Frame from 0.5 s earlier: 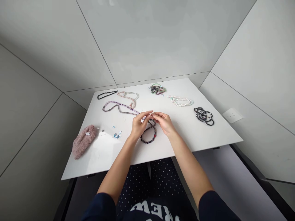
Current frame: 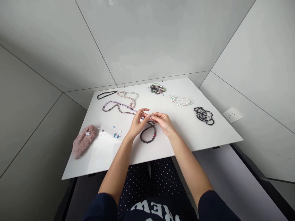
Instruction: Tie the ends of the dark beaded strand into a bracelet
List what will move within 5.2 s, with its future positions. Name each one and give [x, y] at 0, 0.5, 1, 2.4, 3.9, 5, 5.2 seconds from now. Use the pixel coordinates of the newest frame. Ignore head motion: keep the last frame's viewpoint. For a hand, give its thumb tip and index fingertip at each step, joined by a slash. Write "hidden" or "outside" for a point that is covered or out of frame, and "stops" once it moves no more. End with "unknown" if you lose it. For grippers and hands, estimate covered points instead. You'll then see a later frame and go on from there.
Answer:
left hand: [150, 116]/[149, 110] [150, 116]/[149, 116] [151, 115]/[150, 116] [152, 116]/[151, 119] [144, 111]/[144, 113] [138, 107]/[137, 111] [139, 107]/[137, 112]
right hand: [150, 116]/[150, 117] [150, 117]/[149, 118] [152, 114]/[152, 119] [153, 119]/[155, 119] [155, 115]/[156, 117] [162, 110]/[164, 113] [162, 110]/[164, 113]

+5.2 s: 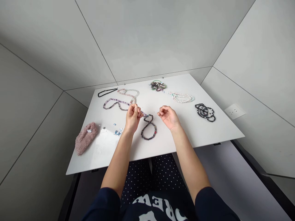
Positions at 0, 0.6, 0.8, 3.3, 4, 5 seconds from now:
left hand: [139, 104]/[138, 109] [146, 108]/[144, 110] [143, 106]/[141, 110] [176, 147]/[177, 144] [154, 109]/[154, 112] [151, 108]/[150, 109]
right hand: [162, 107]/[165, 110] [152, 111]/[152, 111] [148, 116]/[146, 115] [153, 109]/[154, 111] [158, 106]/[158, 108] [155, 108]/[155, 109]

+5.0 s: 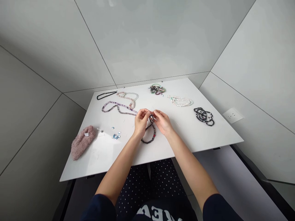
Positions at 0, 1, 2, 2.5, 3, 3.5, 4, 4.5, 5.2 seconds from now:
left hand: [151, 112]/[149, 112] [154, 115]/[148, 112] [152, 115]/[152, 115] [151, 118]/[154, 115] [152, 114]/[152, 117] [150, 114]/[150, 117] [147, 112]/[146, 114] [143, 111]/[140, 114] [146, 112]/[144, 115]
right hand: [154, 112]/[155, 113] [152, 113]/[152, 115] [153, 113]/[153, 116] [153, 113]/[152, 115] [152, 115]/[155, 113] [150, 115]/[150, 115] [154, 111]/[154, 112] [160, 109]/[161, 110] [159, 110]/[159, 110]

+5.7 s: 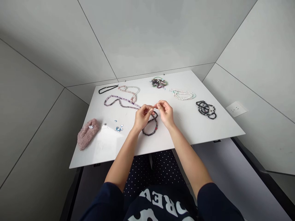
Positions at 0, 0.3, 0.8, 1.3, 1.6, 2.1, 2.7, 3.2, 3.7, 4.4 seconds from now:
left hand: [154, 109]/[152, 111] [155, 110]/[155, 110] [152, 107]/[151, 107] [153, 108]/[152, 108] [145, 104]/[143, 104] [141, 103]/[145, 108] [151, 106]/[150, 108] [152, 107]/[151, 108] [153, 108]/[148, 104] [149, 108]/[149, 108]
right hand: [158, 103]/[158, 105] [155, 105]/[155, 105] [154, 106]/[152, 107] [151, 109]/[150, 110] [151, 109]/[150, 112] [152, 107]/[152, 108] [152, 107]/[152, 108] [154, 106]/[153, 107] [152, 108]/[151, 109] [150, 110]/[150, 111]

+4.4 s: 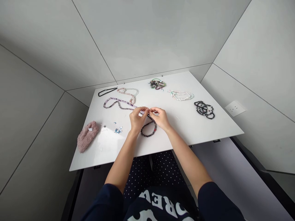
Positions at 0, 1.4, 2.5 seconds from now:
left hand: [147, 109]/[148, 109] [150, 109]/[151, 112] [143, 106]/[141, 108]
right hand: [149, 111]/[148, 112] [151, 109]/[150, 110] [155, 106]/[155, 106]

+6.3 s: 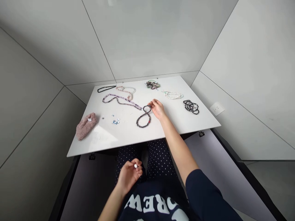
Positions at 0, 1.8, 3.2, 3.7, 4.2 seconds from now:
left hand: [138, 159]/[136, 162] [151, 157]/[155, 156] [148, 101]/[147, 102] [149, 102]/[148, 103] [147, 100]/[146, 101]

